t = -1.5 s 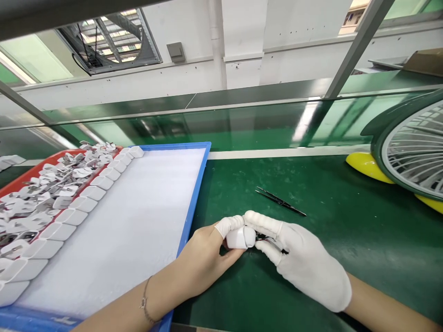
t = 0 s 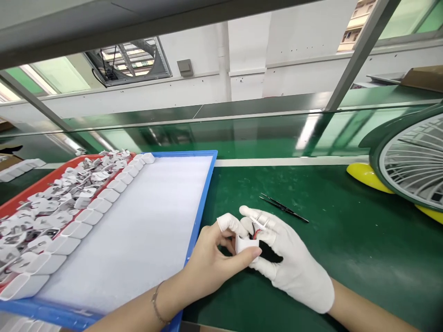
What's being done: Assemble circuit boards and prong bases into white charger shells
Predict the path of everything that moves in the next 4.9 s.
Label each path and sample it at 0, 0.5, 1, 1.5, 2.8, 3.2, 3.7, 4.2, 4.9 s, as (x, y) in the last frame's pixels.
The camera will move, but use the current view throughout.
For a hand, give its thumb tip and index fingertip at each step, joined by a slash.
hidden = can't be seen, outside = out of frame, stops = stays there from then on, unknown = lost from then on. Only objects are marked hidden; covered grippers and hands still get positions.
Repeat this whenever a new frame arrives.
white charger shell: (246, 245) (246, 241) (254, 252) (256, 250) (241, 232) (241, 234) (240, 233) (240, 229) (244, 237)
circuit board with wired prong base: (253, 228) (272, 258) (280, 272) (282, 272) (265, 243) (266, 244) (264, 246) (259, 248) (261, 255)
black tweezers: (284, 208) (284, 208) (284, 208) (284, 208) (271, 229) (272, 231) (269, 234) (273, 244) (270, 244)
left hand: (257, 249)/(242, 245) (250, 252)/(249, 228) (257, 261)/(265, 232) (258, 260)/(262, 234) (248, 241)/(248, 223) (248, 242)/(249, 226) (242, 239)/(248, 224) (238, 236)/(244, 218) (242, 242)/(248, 224)
right hand: (248, 253)/(243, 228) (273, 232)/(251, 217) (258, 240)/(249, 231) (261, 241)/(250, 225) (276, 227)/(264, 231) (274, 228)/(263, 233) (275, 231)/(264, 233) (278, 238)/(264, 242) (271, 239)/(261, 241)

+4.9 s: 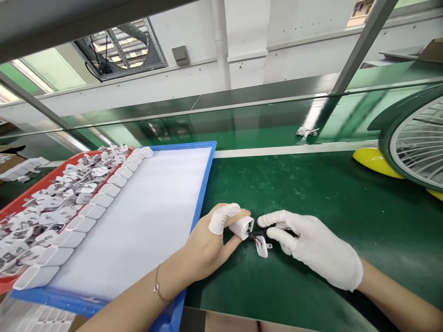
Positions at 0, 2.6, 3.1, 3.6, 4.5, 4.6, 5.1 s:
black tweezers: (270, 233) hidden hidden hidden hidden hidden (288, 188)
white charger shell: (146, 152) (146, 152) (146, 152) (140, 161) (242, 192) (244, 199) (249, 216)
circuit board with wired prong base: (307, 133) (307, 133) (207, 147) (216, 145) (271, 205) (272, 202) (270, 206)

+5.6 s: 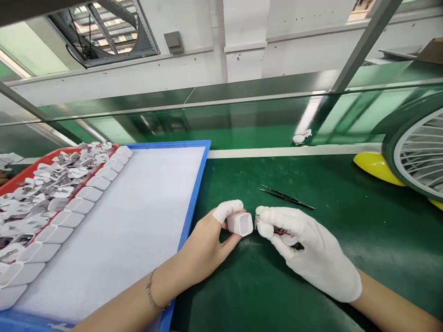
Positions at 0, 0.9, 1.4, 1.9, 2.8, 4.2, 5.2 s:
black tweezers: (287, 198) (287, 198) (287, 198) (287, 198) (287, 198) (287, 198) (269, 236)
white charger shell: (241, 224) (243, 230) (248, 233) (233, 214) (250, 232) (242, 230) (234, 216)
circuit board with wired prong base: (270, 230) (267, 230) (270, 235) (253, 200) (242, 209) (243, 268) (235, 245)
left hand: (239, 233)/(244, 212) (245, 236)/(253, 216) (250, 242)/(258, 227) (241, 224)/(238, 208) (258, 231)/(256, 234) (229, 241)/(240, 222) (219, 223)/(239, 210)
right hand: (273, 229)/(261, 215) (271, 234)/(260, 203) (268, 236)/(252, 209) (275, 235)/(292, 192) (253, 249)/(246, 218) (261, 229)/(253, 224) (280, 242)/(267, 224)

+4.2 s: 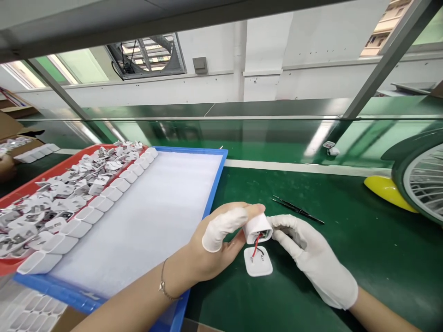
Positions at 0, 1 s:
black tweezers: (298, 210) (282, 235)
white charger shell: (257, 228) (252, 217)
circuit board with wired prong base: (258, 257) (253, 238)
left hand: (248, 231)/(261, 213) (239, 217)/(261, 203)
right hand: (273, 231)/(266, 226) (292, 243)/(281, 225)

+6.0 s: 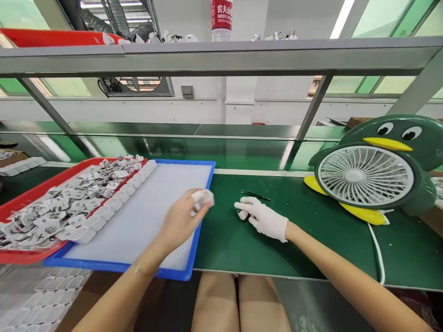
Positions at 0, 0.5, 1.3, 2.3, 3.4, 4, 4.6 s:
white charger shell: (206, 199) (234, 196) (233, 210) (241, 210) (240, 204) (242, 206) (237, 209)
circuit board with wired prong base: (243, 214) (255, 194) (249, 205) (250, 210) (235, 192) (241, 194) (251, 205)
left hand: (209, 203)/(210, 201) (238, 202)/(237, 183) (237, 215)/(235, 204) (239, 214)/(245, 203) (241, 196)/(241, 208) (247, 206)/(240, 209) (241, 215)/(240, 201)
right hand: (250, 219)/(235, 212) (256, 189)/(248, 184) (251, 211)/(246, 194) (249, 215)/(243, 191) (241, 209)/(239, 198) (242, 214)/(242, 203) (245, 205)/(234, 196)

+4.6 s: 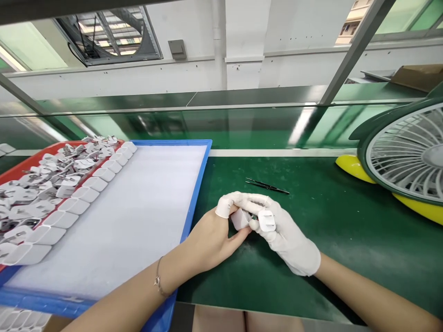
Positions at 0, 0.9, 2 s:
circuit board with wired prong base: (264, 220) (279, 203) (266, 229)
left hand: (247, 228)/(245, 206) (237, 221)/(242, 204) (237, 223)/(240, 202)
right hand: (254, 221)/(234, 201) (268, 203)/(265, 188) (272, 227)/(248, 208)

